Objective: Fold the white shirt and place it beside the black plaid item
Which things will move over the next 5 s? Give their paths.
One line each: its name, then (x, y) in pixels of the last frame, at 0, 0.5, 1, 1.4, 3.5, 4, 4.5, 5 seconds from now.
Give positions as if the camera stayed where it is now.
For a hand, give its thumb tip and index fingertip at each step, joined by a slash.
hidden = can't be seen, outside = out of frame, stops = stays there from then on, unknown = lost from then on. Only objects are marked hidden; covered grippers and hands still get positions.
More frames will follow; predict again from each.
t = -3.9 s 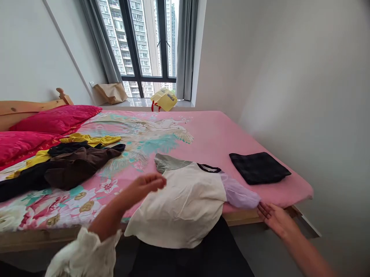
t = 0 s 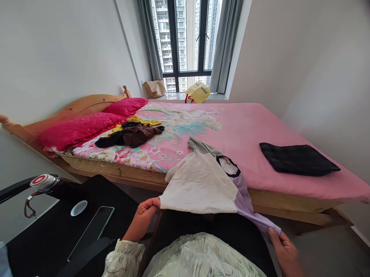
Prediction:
white shirt with purple and green sleeves: (202, 185) (203, 189) (204, 181) (205, 182) (215, 160) (210, 153) stops
left hand: (160, 203)/(161, 206) (175, 228)/(169, 225) (174, 198)/(172, 195) (174, 211)/(174, 205) unknown
right hand: (268, 227)/(265, 227) (275, 221)/(272, 220) (262, 210)/(275, 200) (259, 215)/(256, 207) (291, 75)/(287, 72) (257, 177)/(259, 181) (241, 192)/(242, 196) (265, 190)/(262, 192)

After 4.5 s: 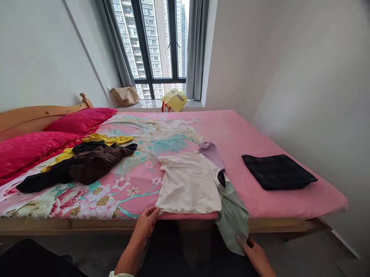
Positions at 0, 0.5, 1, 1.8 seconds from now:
left hand: (161, 205)/(159, 208) (160, 217)/(155, 216) (163, 214)/(157, 213) (160, 213)/(155, 213)
right hand: (240, 235)/(240, 236) (266, 230)/(262, 229) (272, 230)/(261, 229) (245, 229)/(246, 223)

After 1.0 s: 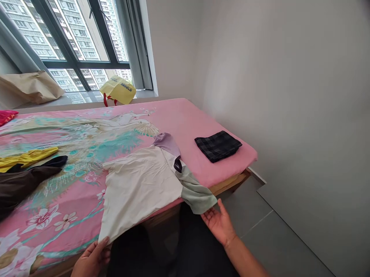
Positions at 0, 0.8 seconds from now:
right hand: (216, 199)/(210, 202) (197, 208)/(199, 202)

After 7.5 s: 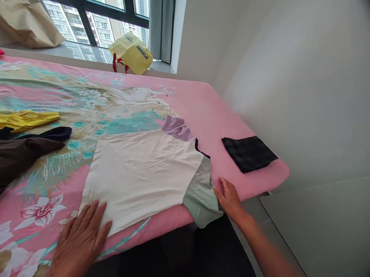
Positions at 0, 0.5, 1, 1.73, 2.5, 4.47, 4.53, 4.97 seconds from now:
white shirt with purple and green sleeves: (149, 173) (151, 170) (145, 174) (148, 171) (161, 166) (163, 162) stops
left hand: (104, 227)/(102, 205) (118, 211)/(113, 198) (178, 190)/(175, 179) (173, 175)/(172, 171) (165, 111)/(162, 108) unknown
right hand: (215, 187)/(217, 179) (229, 212)/(224, 225) (227, 195)/(224, 201) (196, 144)/(202, 150) (200, 147)/(201, 151) stops

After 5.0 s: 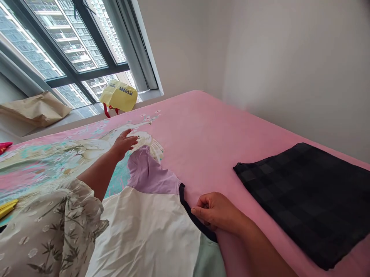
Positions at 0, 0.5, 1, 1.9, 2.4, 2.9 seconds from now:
white shirt with purple and green sleeves: (150, 237) (146, 237) (154, 239) (163, 235) (160, 237) (163, 234)
left hand: (137, 140)/(133, 134) (127, 162)/(125, 156) (170, 180)/(174, 182) (185, 167)/(184, 168) (184, 176)/(182, 176) (188, 171)/(188, 169)
right hand: (194, 211)/(200, 217) (193, 214)/(199, 218) (210, 253)/(224, 248) (210, 229)/(217, 230) (213, 224)/(221, 229) (215, 219)/(231, 237)

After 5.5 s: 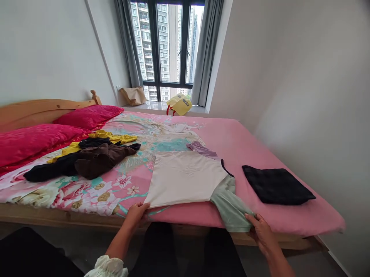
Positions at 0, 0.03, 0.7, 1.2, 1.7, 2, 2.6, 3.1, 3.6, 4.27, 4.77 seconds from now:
white shirt with purple and green sleeves: (190, 178) (190, 179) (188, 180) (185, 179) (187, 183) (186, 184) (184, 186) (184, 186) (184, 186) (184, 186) hidden
left hand: (149, 201)/(145, 206) (149, 202)/(145, 208) (148, 208)/(145, 209) (151, 204)/(148, 203) (149, 214)/(144, 211) (150, 212)/(144, 209) (144, 215)/(139, 210) (198, 181)/(200, 174) (187, 175)/(189, 170) (166, 159)/(167, 155) unknown
right hand: (242, 213)/(245, 212) (243, 215)/(246, 214) (246, 221)/(247, 222) (244, 215)/(242, 218) (250, 233)/(255, 247) (248, 232)/(252, 231) (255, 228)/(260, 231) (206, 175)/(205, 170) (201, 170)/(199, 166) (196, 160)/(194, 156) (197, 158)/(197, 154)

